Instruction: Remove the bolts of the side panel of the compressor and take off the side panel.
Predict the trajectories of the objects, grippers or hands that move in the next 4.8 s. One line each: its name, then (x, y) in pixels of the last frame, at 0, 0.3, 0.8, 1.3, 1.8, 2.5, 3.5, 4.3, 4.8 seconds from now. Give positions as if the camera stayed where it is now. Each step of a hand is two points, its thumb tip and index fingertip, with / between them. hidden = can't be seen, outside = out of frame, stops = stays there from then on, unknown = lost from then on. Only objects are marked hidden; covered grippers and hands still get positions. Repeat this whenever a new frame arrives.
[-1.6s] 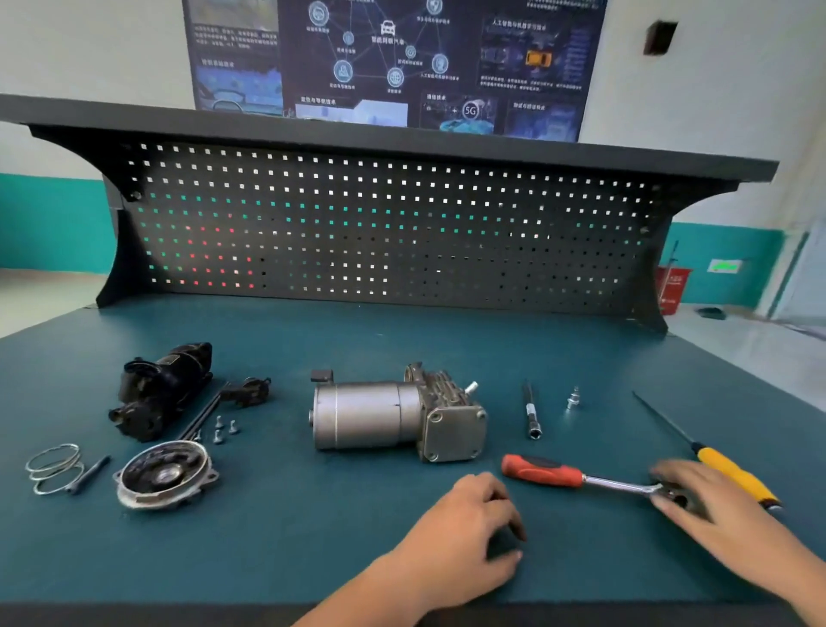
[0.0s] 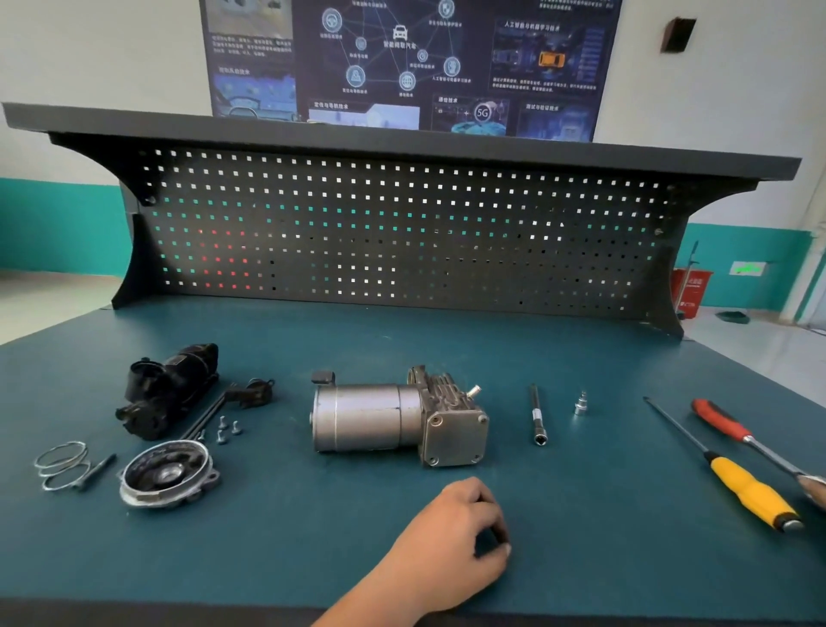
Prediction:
black-handled ratchet wrench with extension bar: hidden hidden hidden (714, 462) (624, 478) (629, 522) hidden hidden (480, 551)
silver compressor body: (400, 419) (400, 419) (400, 419) (400, 419) (400, 419) (400, 419) hidden hidden (368, 427)
left hand: (514, 535)/(511, 528) (513, 536)/(512, 528) (507, 545)/(505, 536) (506, 544)/(502, 535) (505, 497)/(515, 527) (483, 456)/(492, 443) unknown

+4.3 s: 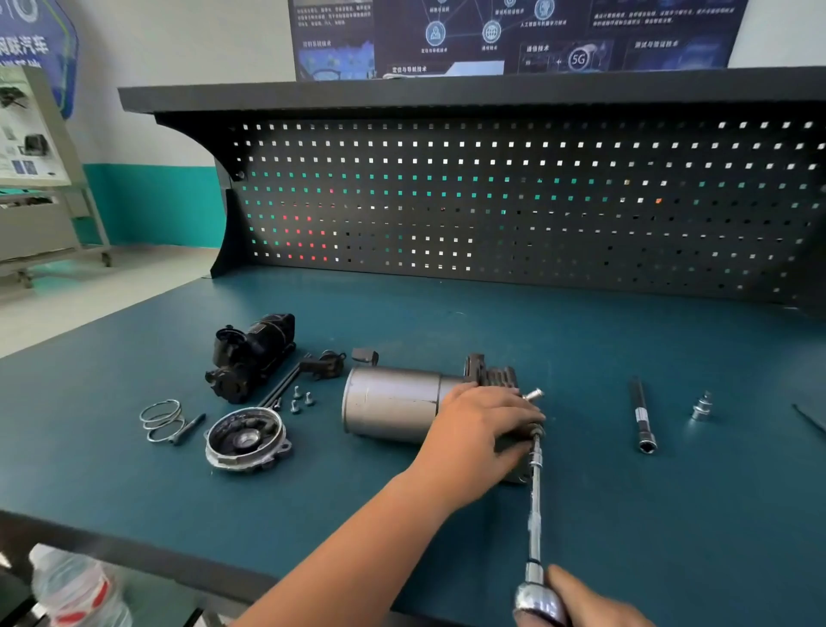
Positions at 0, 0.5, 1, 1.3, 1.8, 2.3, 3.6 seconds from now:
black-handled ratchet wrench with extension bar: hidden (573, 583) (643, 582) (657, 578) (644, 578) (652, 581) (617, 564)

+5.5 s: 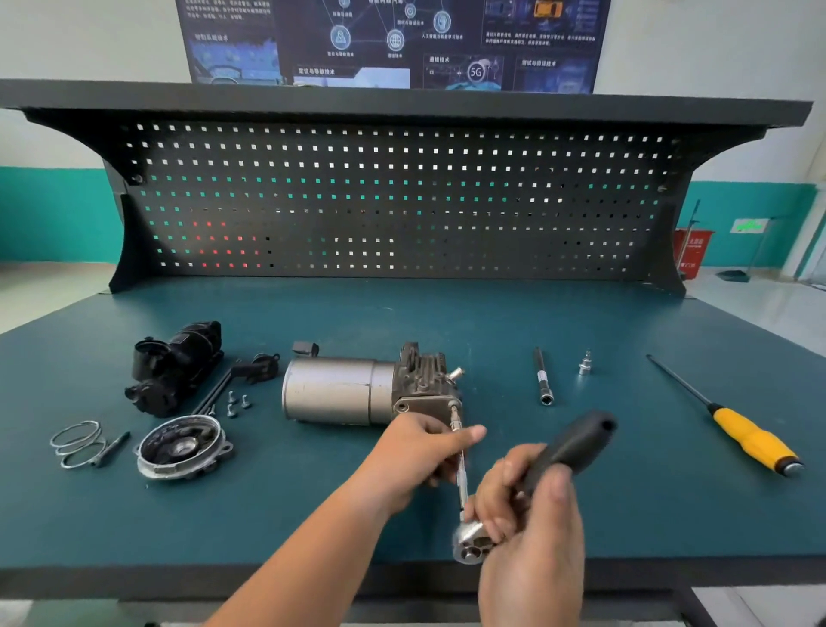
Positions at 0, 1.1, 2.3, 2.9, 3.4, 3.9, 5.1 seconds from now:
black-handled ratchet wrench with extension bar: (485, 529) (500, 500) (483, 484) (517, 498) (549, 511) (557, 507) (545, 504)
left hand: (478, 428)/(447, 455) (483, 438)/(477, 460) (508, 426)/(499, 451) unknown
right hand: (570, 525)/(500, 486) (568, 439)/(510, 454) (438, 480)/(441, 471) unknown

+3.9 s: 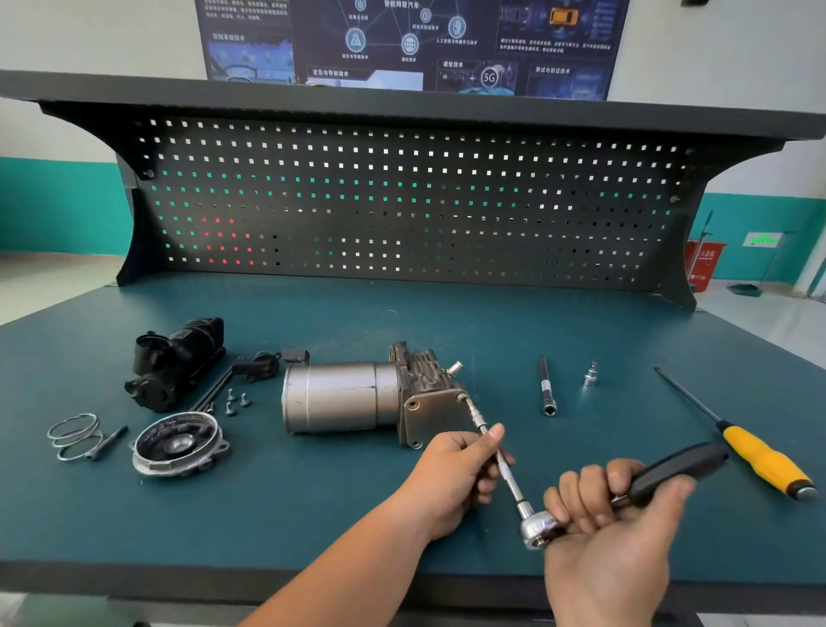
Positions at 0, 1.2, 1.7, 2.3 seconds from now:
black-handled ratchet wrench with extension bar: (558, 524) (546, 519) (538, 493) (560, 484)
left hand: (502, 426)/(510, 466) (491, 419)/(502, 453) (503, 414)/(498, 439) (487, 410)/(501, 440)
right hand: (686, 466)/(611, 492) (668, 508)/(614, 504) (590, 411)/(534, 446) (661, 409)/(611, 440)

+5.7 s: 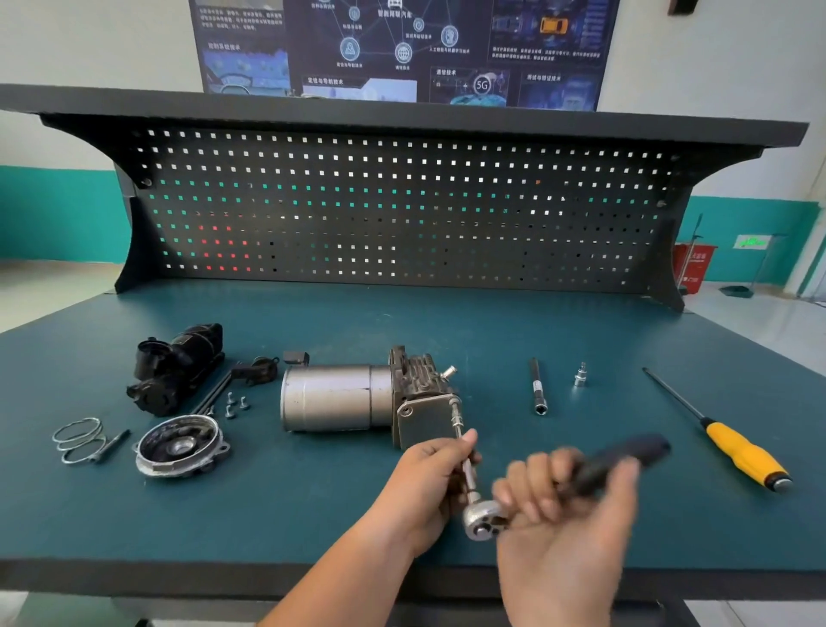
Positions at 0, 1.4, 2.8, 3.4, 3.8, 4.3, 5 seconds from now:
black-handled ratchet wrench with extension bar: (502, 512) (521, 512) (526, 502) (546, 509) (546, 508) (548, 499) (529, 471)
left hand: (478, 433)/(476, 461) (495, 444)/(495, 470) (486, 435)/(506, 456) (476, 418)/(480, 411) (476, 413)/(478, 410) (458, 417)/(472, 390) (461, 417)/(464, 407)
right hand: (615, 436)/(547, 478) (658, 437)/(557, 478) (644, 430)/(577, 474) (669, 444)/(602, 485) (659, 463)/(611, 487) (662, 471)/(617, 484) (651, 392)/(593, 436)

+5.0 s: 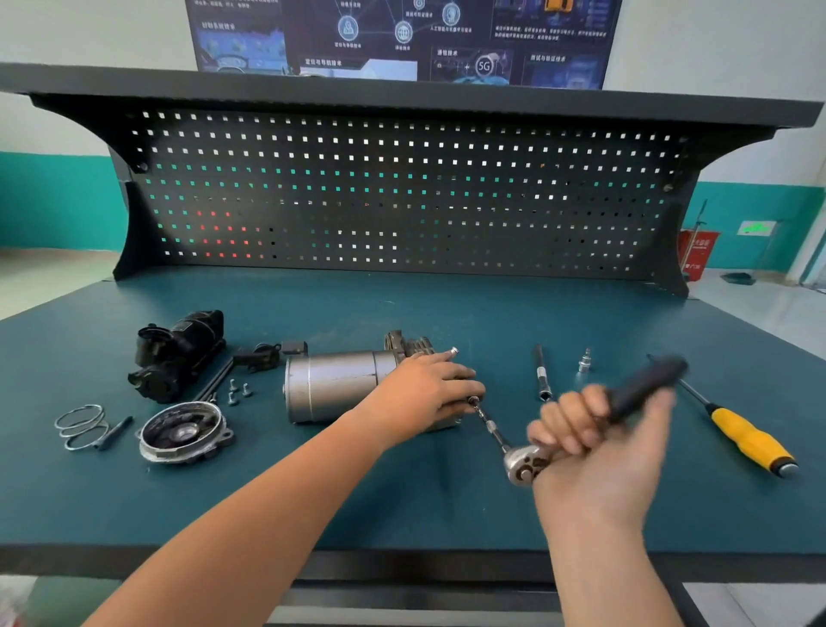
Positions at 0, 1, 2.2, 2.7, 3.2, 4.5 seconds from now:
black-handled ratchet wrench with extension bar: (538, 456) (517, 447) (549, 464) (560, 465) (513, 474) (522, 472)
right hand: (664, 377)/(604, 421) (507, 389)/(496, 447) (672, 404)/(620, 440) (674, 413)/(631, 449) (525, 395)/(492, 449) (499, 422)/(494, 456)

